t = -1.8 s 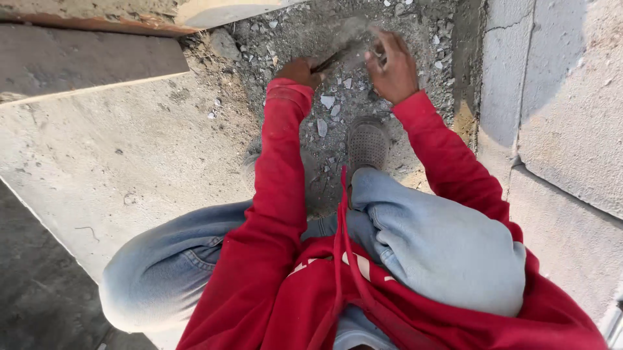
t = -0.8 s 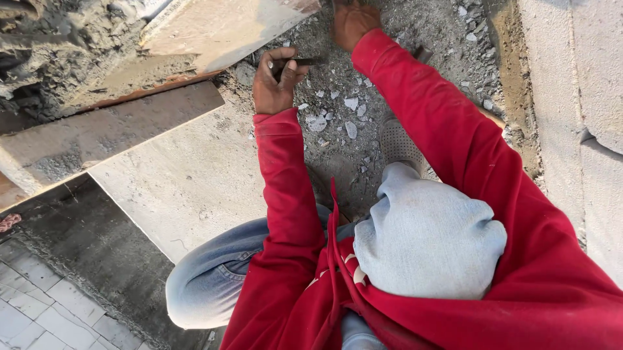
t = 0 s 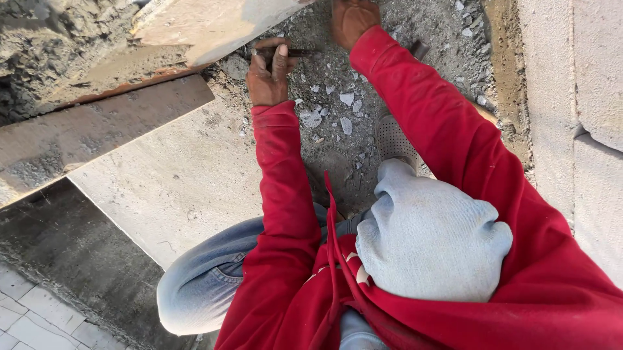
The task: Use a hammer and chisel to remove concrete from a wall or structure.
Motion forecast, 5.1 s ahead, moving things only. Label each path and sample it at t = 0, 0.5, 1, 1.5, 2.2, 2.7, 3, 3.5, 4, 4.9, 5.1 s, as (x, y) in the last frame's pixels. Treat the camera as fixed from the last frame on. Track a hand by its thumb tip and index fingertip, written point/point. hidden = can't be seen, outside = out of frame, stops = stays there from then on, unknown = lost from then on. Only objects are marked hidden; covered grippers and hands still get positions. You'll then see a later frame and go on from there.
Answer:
ball-peen hammer with wooden handle: (420, 51) (412, 97) (407, 77) (359, 69) (362, 119) (396, 97) (513, 214) (465, 174) (399, 89) (411, 62) (618, 222)
dark steel chisel: (287, 52) (296, 44) (317, 29) (302, 27) (324, 48) (306, 55) (310, 40) (311, 38) (280, 70) (309, 35) (309, 34)
left hand: (284, 48)/(283, 43) (308, 37)/(298, 32) (328, 33)/(317, 17) (325, 29)/(316, 15) (322, 84)/(336, 75) (312, 64)/(315, 51) (317, 64)/(324, 49) (320, 58)/(326, 42) (296, 69)/(286, 65) (318, 50)/(313, 33) (319, 50)/(313, 31)
right hand: (342, 19)/(341, 16) (408, 117)/(422, 93) (367, 129)/(375, 116) (343, 104)/(363, 102) (354, 151)/(367, 143) (368, 139)/(380, 131) (395, 182)/(399, 158) (376, 154)/(390, 152) (358, 132)/(373, 142) (363, 120)/(379, 128) (433, 170)/(440, 171)

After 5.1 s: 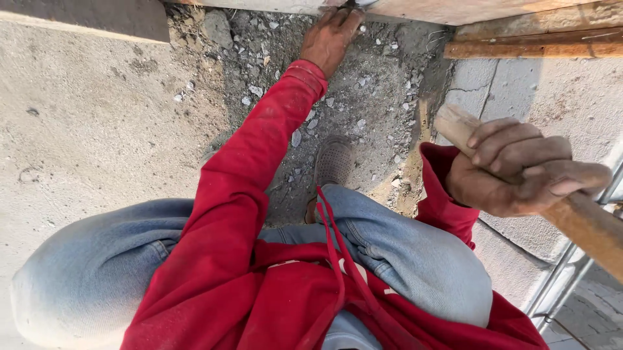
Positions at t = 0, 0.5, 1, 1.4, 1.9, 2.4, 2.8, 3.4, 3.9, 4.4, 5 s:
ball-peen hammer with wooden handle: (574, 216) (410, 88) (402, 96) (437, 101) (383, 92) (399, 78) (406, 97) (442, 86) (601, 161) (510, 77) (453, 89)
dark steel chisel: (354, 12) (343, 32) (343, 43) (350, 16) (351, 23) (335, 31) (337, 30) (342, 16) (350, 18) (357, 19) (358, 26)
left hand: (354, 31)/(359, 11) (325, 71)/(349, 58) (333, 81)/(351, 73) (344, 33)/(358, 22) (351, 35)/(356, 21) (336, 49)/(337, 38) (350, 29)/(349, 20) (355, 18)/(352, 10) (361, 11)/(356, 17) (362, 29)/(362, 10) (358, 31)/(359, 13)
right hand: (499, 144)/(505, 146) (376, 105)/(377, 117) (370, 116)/(373, 126) (404, 124)/(400, 113) (366, 110)/(375, 111) (373, 102)/(375, 111) (380, 117)/(380, 126) (398, 109)/(395, 116) (484, 128)/(495, 105) (441, 96)/(435, 96) (413, 107)/(411, 110)

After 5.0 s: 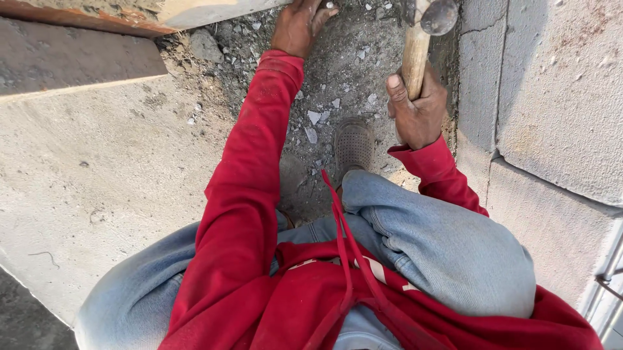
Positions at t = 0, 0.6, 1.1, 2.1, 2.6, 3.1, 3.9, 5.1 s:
ball-peen hammer with wooden handle: (417, 51) (412, 53) (412, 53) (412, 53) (372, 61) (376, 1) (376, 41) (311, 90)
dark steel chisel: (327, 5) (324, 15) (323, 19) (321, 28) (325, 23) (296, 42) (301, 42) (303, 22)
left hand: (329, 10)/outside (325, 19)/outside (316, 31)/(312, 20) (311, 30)/(309, 6) (325, 20)/(325, 24) (306, 52)/(301, 52) (294, 24)/(306, 30) (310, 4)/(325, 11)
right hand: (391, 78)/(395, 79) (358, 48)/(365, 24) (307, 55)/(320, 13) (318, 33)/(322, 16) (359, 100)/(379, 77) outside (362, 60)/(373, 42) (342, 102)/(345, 73)

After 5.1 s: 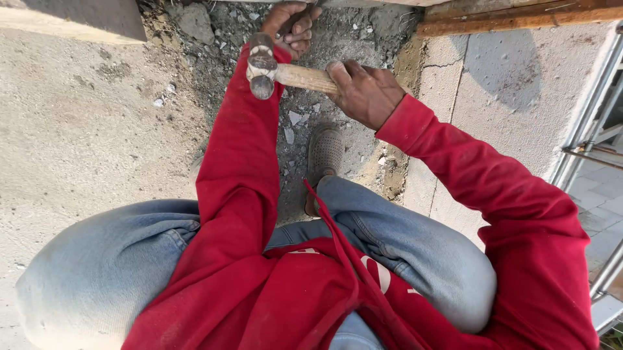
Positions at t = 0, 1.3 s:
ball-peen hammer with wooden handle: (300, 78) (305, 94)
right hand: (330, 92)/(336, 66) (328, 116)/(337, 103)

